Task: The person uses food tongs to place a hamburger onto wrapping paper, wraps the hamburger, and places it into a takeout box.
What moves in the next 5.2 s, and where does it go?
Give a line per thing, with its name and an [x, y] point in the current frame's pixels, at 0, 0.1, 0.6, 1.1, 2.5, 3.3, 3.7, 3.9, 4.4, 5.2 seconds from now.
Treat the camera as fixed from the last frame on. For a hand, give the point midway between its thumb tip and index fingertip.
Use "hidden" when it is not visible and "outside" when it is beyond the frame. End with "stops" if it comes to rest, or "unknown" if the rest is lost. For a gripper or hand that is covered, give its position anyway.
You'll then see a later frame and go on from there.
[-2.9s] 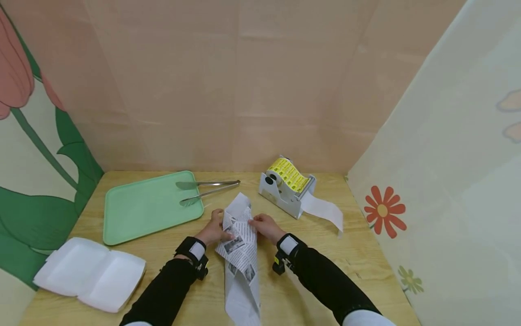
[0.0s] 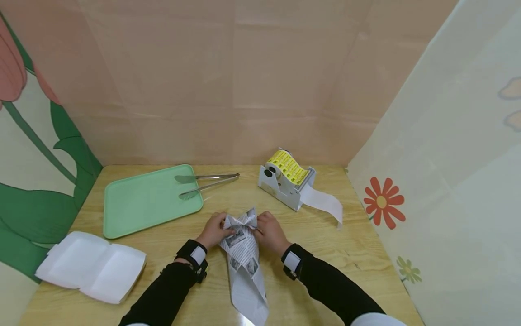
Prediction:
left hand: [247, 228] [247, 228] [245, 230] [247, 217] [247, 243] [242, 238] [243, 240] [245, 240] [246, 241] [248, 246]
right hand: [266, 226] [266, 230] [265, 243] [264, 241] [271, 241] [267, 237] [269, 239] [266, 241] [266, 244] [267, 250]

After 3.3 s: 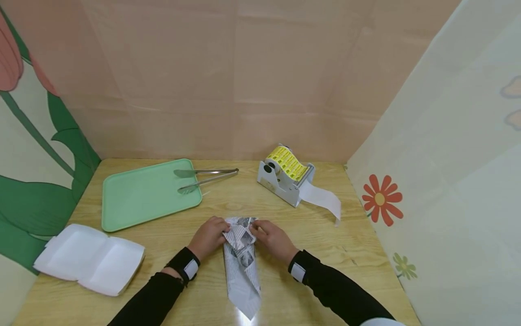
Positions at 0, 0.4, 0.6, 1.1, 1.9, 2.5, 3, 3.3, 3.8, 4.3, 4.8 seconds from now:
hamburger in newsprint wrapping paper: [241, 247] [242, 248] [242, 248] [242, 249] [242, 248] [240, 244] [239, 240] [238, 238] [239, 235] [238, 231] [238, 227]
left hand: [241, 233] [242, 235] [243, 235] [244, 236] [247, 241] [248, 242] [247, 241] [246, 240] [244, 236] stops
right hand: [266, 232] [268, 234] [265, 236] [264, 239] [265, 246] [263, 241] [262, 238] [262, 238] [263, 236] [259, 236] [259, 229]

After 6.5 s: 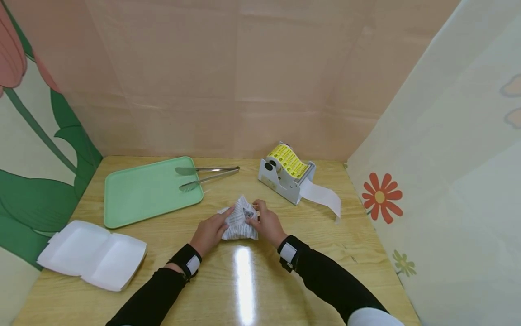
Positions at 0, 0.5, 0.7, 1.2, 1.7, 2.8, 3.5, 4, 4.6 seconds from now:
right hand: [263, 213] [258, 216] [259, 216] [260, 217] [260, 219] [261, 220] [261, 219] [257, 219] [255, 221]

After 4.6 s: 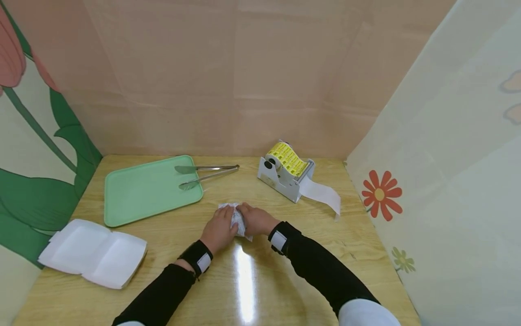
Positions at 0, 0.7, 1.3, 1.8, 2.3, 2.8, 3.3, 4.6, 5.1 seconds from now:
right hand: [255, 219] [258, 216] [277, 204] [306, 194] [328, 198] [329, 196] [332, 203] [330, 208] [331, 208]

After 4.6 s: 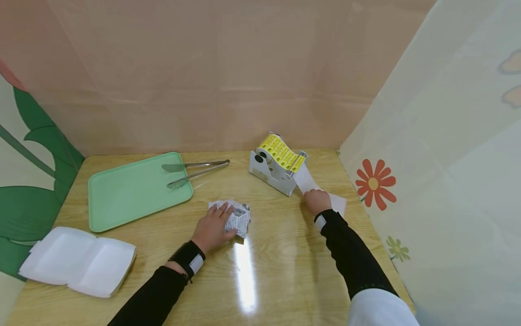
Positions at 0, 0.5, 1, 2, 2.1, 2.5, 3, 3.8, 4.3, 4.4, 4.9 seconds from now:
white label backing strip: [318, 192] [316, 192] [302, 192] stops
yellow sticker label: [298, 164] [298, 164] [298, 164] [299, 164] [299, 163] [302, 159] [260, 166] [244, 191] [242, 200] [241, 201] [238, 202]
right hand: [323, 201] [325, 201] [321, 167] [317, 164] [317, 164] [319, 158] [277, 163] [259, 190] [256, 197] [254, 198] [250, 198]

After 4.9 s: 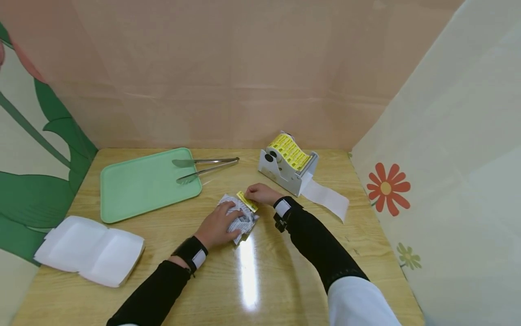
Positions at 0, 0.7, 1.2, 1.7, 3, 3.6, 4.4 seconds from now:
hamburger in newsprint wrapping paper: [239, 217] [239, 218] [239, 217] [238, 217] [237, 221] [235, 220] [226, 222]
left hand: [255, 222] [255, 222] [255, 222] [255, 223] [255, 223] [255, 223] [224, 217]
right hand: [259, 197] [255, 200] [260, 201] [261, 208] [244, 200] [246, 200] [237, 214]

